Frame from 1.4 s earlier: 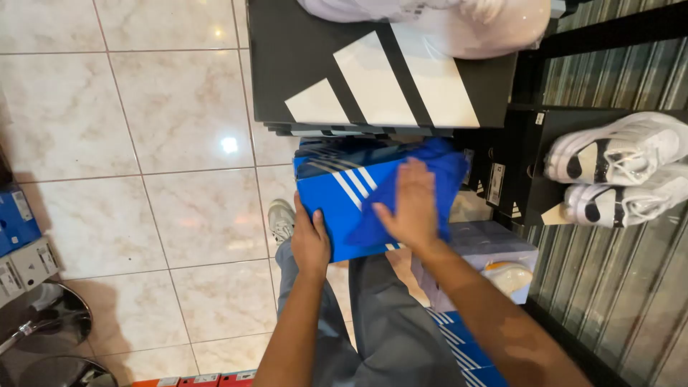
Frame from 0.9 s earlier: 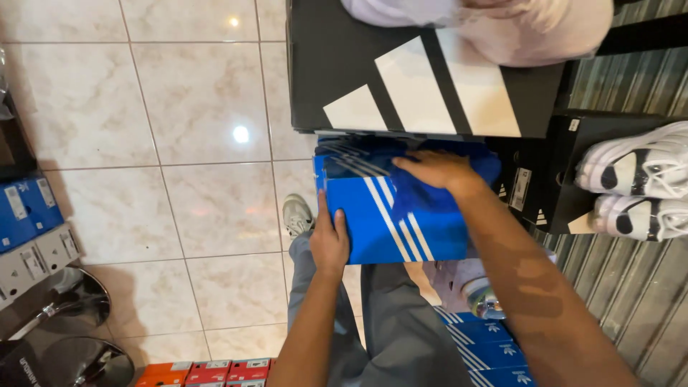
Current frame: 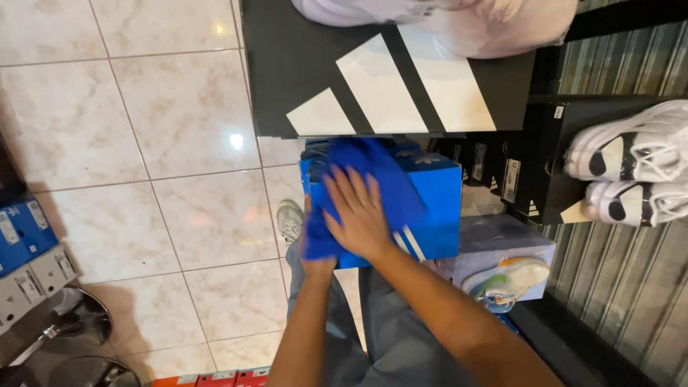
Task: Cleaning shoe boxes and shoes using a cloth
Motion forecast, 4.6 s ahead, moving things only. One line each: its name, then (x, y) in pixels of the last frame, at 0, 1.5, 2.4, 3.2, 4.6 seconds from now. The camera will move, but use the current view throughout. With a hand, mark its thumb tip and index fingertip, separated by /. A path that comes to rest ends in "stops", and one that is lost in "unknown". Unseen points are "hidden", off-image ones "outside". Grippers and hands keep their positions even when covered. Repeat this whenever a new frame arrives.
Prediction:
blue cleaning cloth: (360, 193) (427, 191) (350, 283) (304, 228) (361, 206)
blue Adidas shoe box: (392, 210) (378, 216) (382, 211) (389, 210) (392, 200)
left hand: (307, 215)/(310, 195) (322, 203)/(309, 200) (321, 212)/(303, 198) (305, 248)/(301, 236) (371, 183)/(337, 168)
right hand: (324, 212)/(322, 177) (431, 168)/(436, 156) (368, 265)/(354, 259) (423, 227)/(449, 191) (495, 182)/(461, 162)

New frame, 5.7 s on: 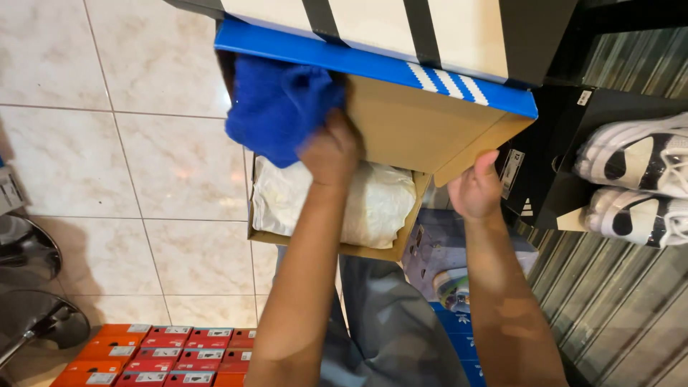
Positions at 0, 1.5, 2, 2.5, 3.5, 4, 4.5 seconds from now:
blue cleaning cloth: (282, 108) (323, 100) (269, 363) (229, 254) (380, 363) (391, 347) (395, 312)
blue Adidas shoe box: (360, 151) (363, 152) (349, 227) (340, 231) (456, 378) (460, 352) (456, 314)
left hand: (337, 107)/(331, 100) (331, 108)/(318, 79) (291, 338)/(251, 351) (305, 235)/(280, 198) (402, 350)/(395, 323) (417, 335)/(402, 310) (415, 306)/(404, 281)
right hand: (498, 149)/(464, 119) (494, 154)/(461, 119) (458, 232)/(433, 212) (384, 225)/(395, 218) outside/(405, 375) (412, 359)/(409, 344) (414, 321)/(406, 311)

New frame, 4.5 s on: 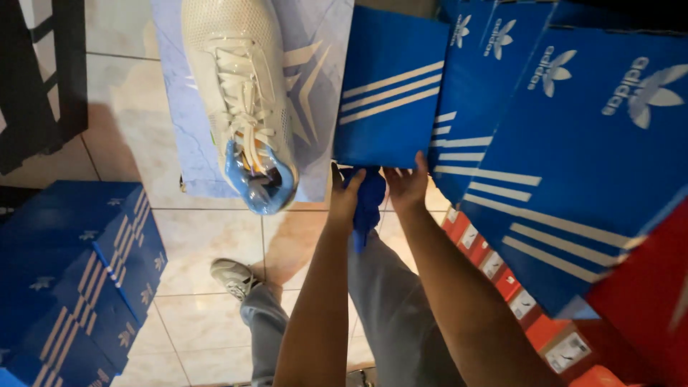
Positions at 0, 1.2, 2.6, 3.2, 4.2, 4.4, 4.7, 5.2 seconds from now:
blue cleaning cloth: (367, 204) (297, 324) outside outside outside outside outside outside
blue Adidas shoe box: (391, 91) (342, 140) hidden hidden hidden hidden hidden hidden
blue Adidas shoe box: outside outside (0, 384) outside outside outside outside outside
left hand: (362, 169)/(333, 162) (281, 346)/(283, 305) outside outside outside outside outside outside
right hand: (419, 151)/(407, 150) outside/(326, 310) (8, 336)/(21, 317) outside outside outside outside outside

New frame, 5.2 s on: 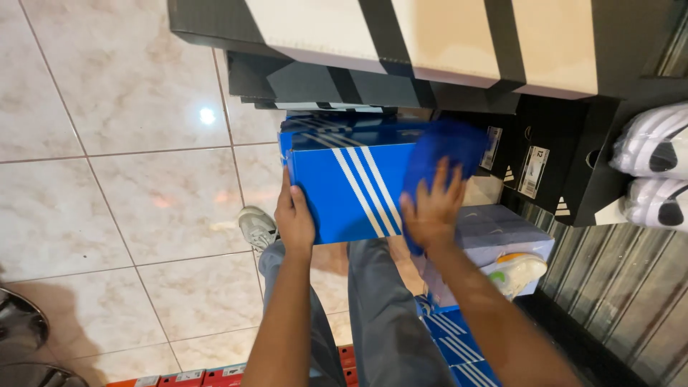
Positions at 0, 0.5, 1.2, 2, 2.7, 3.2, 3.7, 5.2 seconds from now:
blue cleaning cloth: (441, 167) (401, 175) (409, 239) (341, 235) (329, 272) (283, 177) (283, 183) (247, 236)
blue Adidas shoe box: (360, 191) (364, 186) (365, 187) (369, 183) (370, 190) (365, 189) (366, 189) (383, 202)
left hand: (290, 185)/(282, 166) (291, 182)/(283, 165) (316, 180)/(289, 171) (319, 178)/(291, 167) (321, 284)/(317, 261) (287, 172)/(297, 177) (291, 185)/(293, 196) (229, 248)/(236, 243)
right hand: (396, 193)/(406, 171) (361, 212)/(374, 184) (423, 222)/(409, 219) (337, 242)/(323, 245) (355, 258)/(327, 268) (356, 212)/(397, 156) (349, 211)/(397, 157) (509, 219)/(508, 204)

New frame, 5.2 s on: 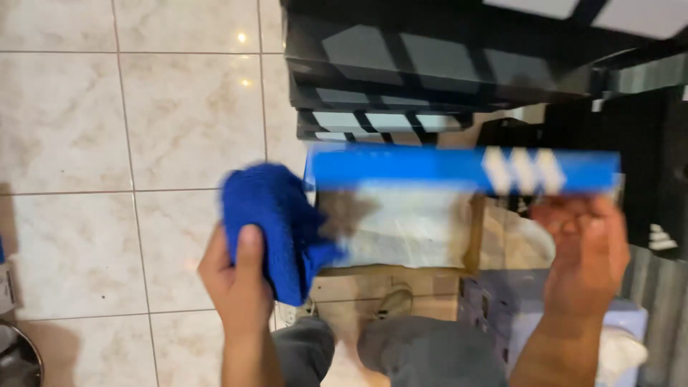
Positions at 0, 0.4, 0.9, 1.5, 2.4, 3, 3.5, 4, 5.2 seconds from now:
blue cleaning cloth: (274, 226) (344, 245) (455, 221) (399, 119) (504, 119) (394, 113) (477, 127) (539, 330) (503, 355)
blue Adidas shoe box: (430, 204) (416, 177) (426, 216) (401, 190) (391, 187) (389, 183) (391, 180) (405, 268) (401, 239)
left hand: (252, 234)/(261, 236) (303, 178)/(290, 130) (345, 224)/(348, 193) (303, 138)/(309, 98) (304, 135)/(306, 102) (295, 132)/(298, 101) (303, 128)/(304, 97) (304, 189)/(324, 191) (317, 232)/(319, 185)
right hand: (594, 224)/(587, 209) (499, 187)/(541, 158) (449, 224)/(467, 203) (384, 166)/(378, 124) (418, 131)/(480, 111) (374, 160)/(383, 119) (416, 141)/(450, 121) (553, 300)/(540, 306) (537, 351)/(518, 317)

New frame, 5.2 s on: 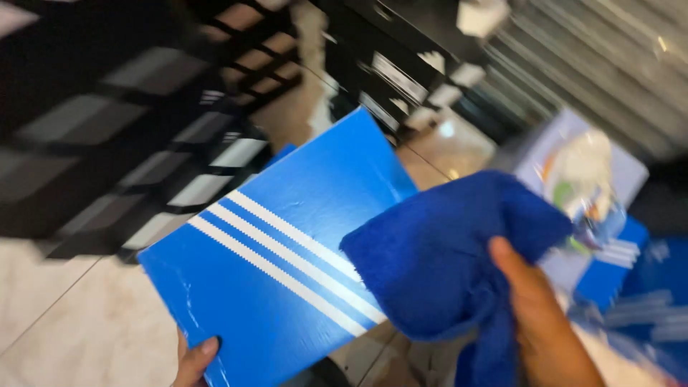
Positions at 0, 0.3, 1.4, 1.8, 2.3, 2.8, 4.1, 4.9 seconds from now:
blue cleaning cloth: (457, 258) (551, 290) outside outside outside outside outside (278, 237)
blue Adidas shoe box: (290, 258) (386, 257) outside outside outside (645, 246) (638, 278) hidden
right hand: (461, 224)/(441, 214) (621, 300)/(587, 271) outside outside outside outside outside (251, 256)/(242, 217)

